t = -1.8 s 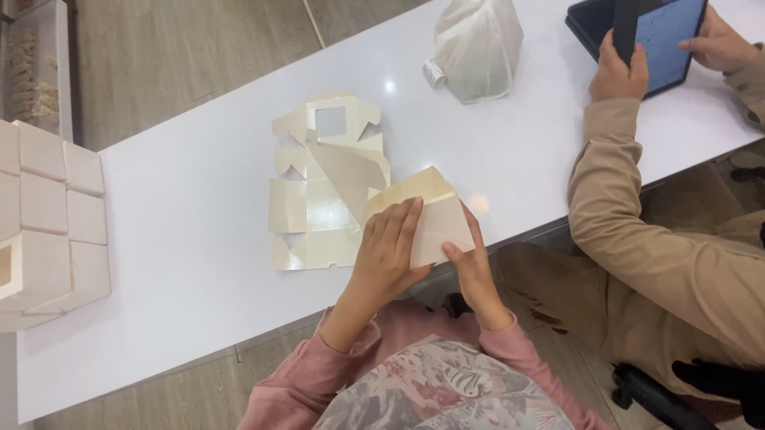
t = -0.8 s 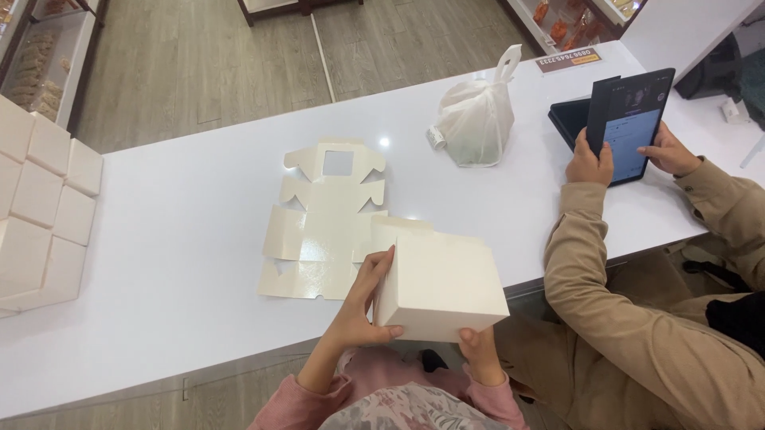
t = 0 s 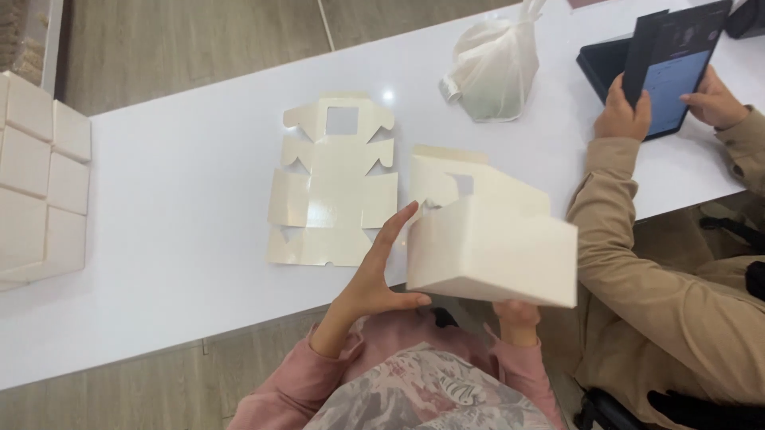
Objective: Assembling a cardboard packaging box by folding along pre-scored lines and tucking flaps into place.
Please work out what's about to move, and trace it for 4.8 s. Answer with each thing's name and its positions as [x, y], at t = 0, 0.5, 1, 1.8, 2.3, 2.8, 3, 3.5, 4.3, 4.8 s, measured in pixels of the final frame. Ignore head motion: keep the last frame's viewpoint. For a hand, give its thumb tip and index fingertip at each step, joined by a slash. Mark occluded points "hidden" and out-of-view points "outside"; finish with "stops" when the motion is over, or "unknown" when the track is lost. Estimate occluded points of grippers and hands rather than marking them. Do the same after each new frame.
cream cardboard box with window lid: [488, 239] [460, 230] [412, 192] [395, 189] [386, 208] [378, 216] [372, 210] [375, 209] [367, 195] [362, 198]
left hand: [435, 310]/[410, 209] [440, 291]/[421, 205] [397, 237]/[391, 166] [377, 238]/[388, 223] [366, 241]/[368, 247] [341, 227]/[352, 226] [322, 226]/[326, 211] [339, 223]/[336, 211] [357, 184]/[331, 153] [331, 194]/[333, 155]
right hand: [466, 319]/[518, 258] [431, 285]/[457, 225] [440, 238]/[472, 207] [398, 237]/[401, 235] [369, 253]/[379, 253] [402, 239]/[413, 222] [390, 243]/[400, 233] [393, 229]/[405, 225] [406, 199]/[421, 182] [395, 193]/[415, 171]

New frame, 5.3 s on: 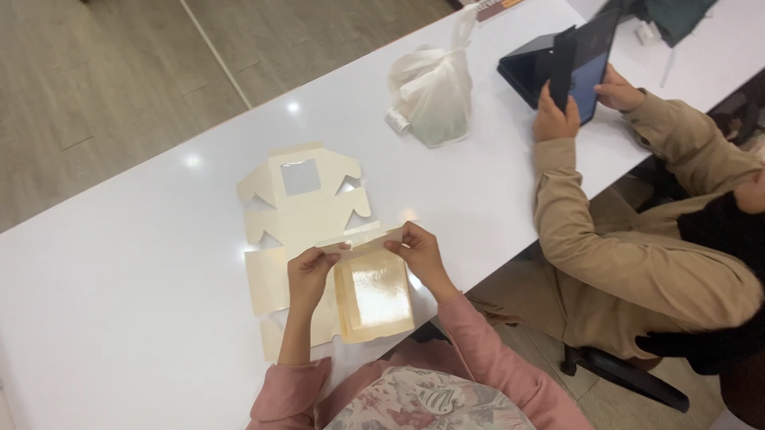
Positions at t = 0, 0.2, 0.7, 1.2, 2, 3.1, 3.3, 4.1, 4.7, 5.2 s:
cream cardboard box with window lid: [373, 284] [378, 300] [414, 296] [411, 276] [383, 265] [388, 286] [390, 286] [389, 299] [392, 291] [406, 259]
left hand: [343, 255]/[340, 247] [346, 254]/[343, 250] [390, 252]/[389, 246] [409, 249]/[383, 234] [343, 241]/[338, 226] [363, 273]/[353, 268] [362, 278]/[319, 248] [381, 304]/[343, 275] [397, 323]/[388, 304] [389, 265]/[383, 244]
right hand: [384, 245]/[393, 240] [394, 250]/[403, 251] [450, 249]/[443, 240] [432, 234]/[424, 230] [422, 241]/[409, 215] [408, 276]/[429, 235] [415, 274]/[424, 241] [410, 302]/[421, 259] [447, 282]/[432, 248] [407, 312]/[415, 270]

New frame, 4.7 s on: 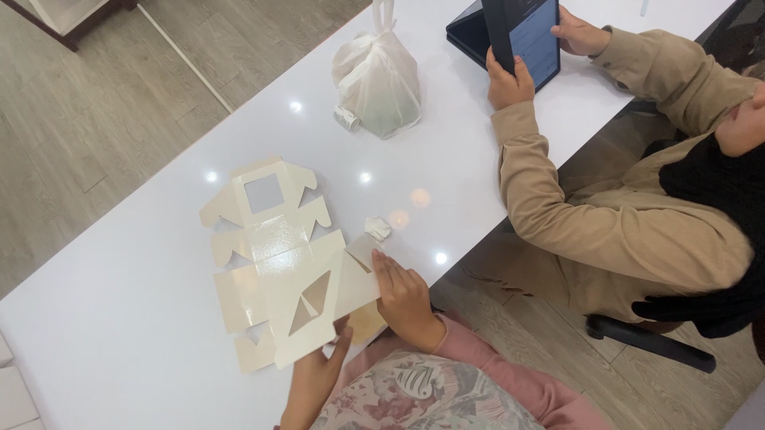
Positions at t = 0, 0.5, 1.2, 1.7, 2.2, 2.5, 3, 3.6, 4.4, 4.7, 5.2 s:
cream cardboard box with window lid: [341, 301] [335, 273] [355, 278] [366, 274] [367, 269] [369, 270] [374, 273] [386, 272] [407, 264] [376, 279] [368, 281]
left hand: [348, 332]/[343, 312] [318, 282]/[316, 260] [348, 282]/[343, 261] [369, 281]/[363, 278] [347, 290]/[334, 269] [364, 285]/[259, 273] [368, 298]/[298, 247] [351, 296]/[325, 272] [335, 320]/[325, 265] [359, 310]/[345, 267] [349, 287]/[338, 268]
right hand: [399, 283]/[374, 253] [341, 326]/[339, 285] [386, 355]/[415, 261] [378, 348]/[416, 288] [362, 340]/[391, 299] [361, 338]/[386, 302] [361, 340]/[384, 301] [367, 325]/[400, 292] [474, 264]/[444, 218] [432, 263]/[428, 234] [408, 265]/[400, 250]

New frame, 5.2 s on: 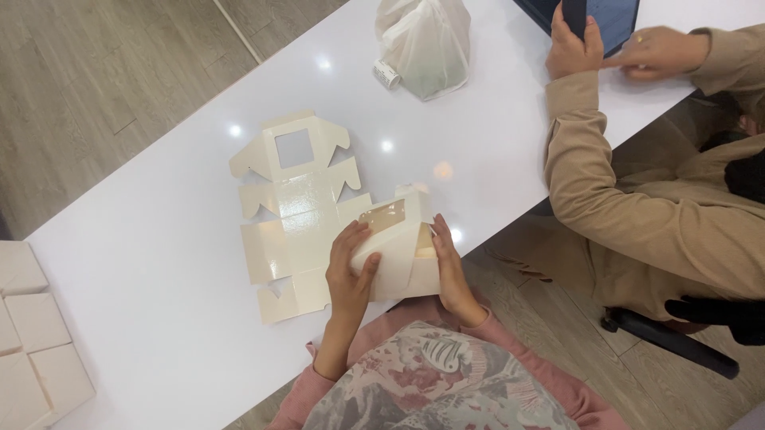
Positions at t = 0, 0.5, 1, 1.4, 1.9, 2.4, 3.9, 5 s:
cream cardboard box with window lid: [397, 247] [381, 265] [392, 258] [389, 256] [388, 249] [393, 242] [391, 244] [379, 245]
left hand: [378, 251]/[369, 231] [368, 246]/[357, 226] [383, 266]/[365, 219] [394, 274]/[366, 218] [382, 263]/[359, 219] [391, 264]/[368, 218] [388, 260]/[364, 216] [372, 244]/[380, 224]
right hand: [441, 235]/[431, 220] [389, 275]/[395, 257] [419, 244]/[421, 254] [418, 241]/[410, 248] [392, 250]/[406, 235] [409, 226]/[410, 222] [414, 218]/[428, 199] [414, 239]/[412, 210]

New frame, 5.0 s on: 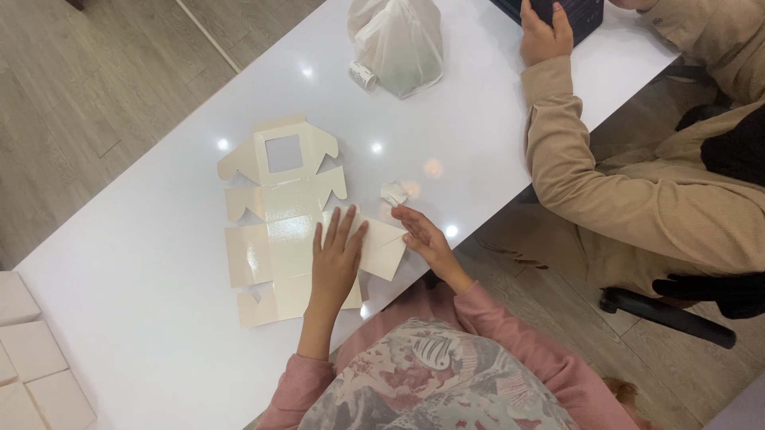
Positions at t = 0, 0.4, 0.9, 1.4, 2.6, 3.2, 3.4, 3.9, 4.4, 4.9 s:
cream cardboard box with window lid: [368, 245] [370, 246] [409, 278] [430, 281] [422, 282] [428, 283] [428, 283] [426, 282] [417, 278] [414, 279]
left hand: [362, 244]/[368, 224] [385, 284]/[391, 224] [398, 307]/[392, 227] [405, 301]/[411, 234] [398, 292]/[399, 259] [402, 297]/[407, 265] [404, 295]/[411, 266] [402, 295]/[406, 271] [396, 257]/[400, 222] [394, 270]/[404, 226]
right hand: [402, 236]/[398, 207] [407, 239]/[388, 221] [420, 237]/[408, 240] [440, 249]/[430, 246] [427, 248]/[422, 252] [424, 249]/[415, 226] [423, 253]/[414, 228] [423, 253]/[419, 231] [429, 257]/[426, 241] [431, 256]/[426, 239]

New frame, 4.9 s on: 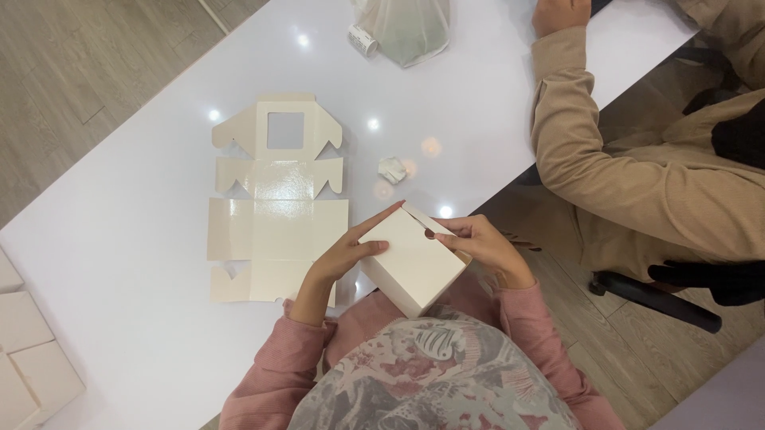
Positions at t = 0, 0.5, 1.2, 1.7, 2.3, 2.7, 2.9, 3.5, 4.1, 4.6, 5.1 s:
cream cardboard box with window lid: [411, 258] [412, 260] [421, 263] [420, 265] [421, 267] [421, 268] [418, 264] [403, 264] [384, 268] [374, 271] [352, 288]
left hand: [391, 249]/[402, 204] [391, 252]/[401, 204] [394, 257]/[405, 208] [389, 259]/[403, 211] [392, 260]/[409, 211] [394, 257]/[411, 212] [391, 256]/[405, 209] [376, 260]/[388, 213] [360, 267]/[366, 218] [350, 274]/[346, 221] [321, 302]/[295, 246]
right hand: [429, 235]/[424, 217] [434, 229]/[427, 225] [416, 227]/[418, 230] [420, 210]/[417, 211] [414, 222]/[413, 213] [421, 223]/[415, 218] [419, 226]/[414, 212] [431, 231]/[417, 218] [431, 264]/[410, 245] [392, 335]/[444, 227] [373, 331]/[427, 274]

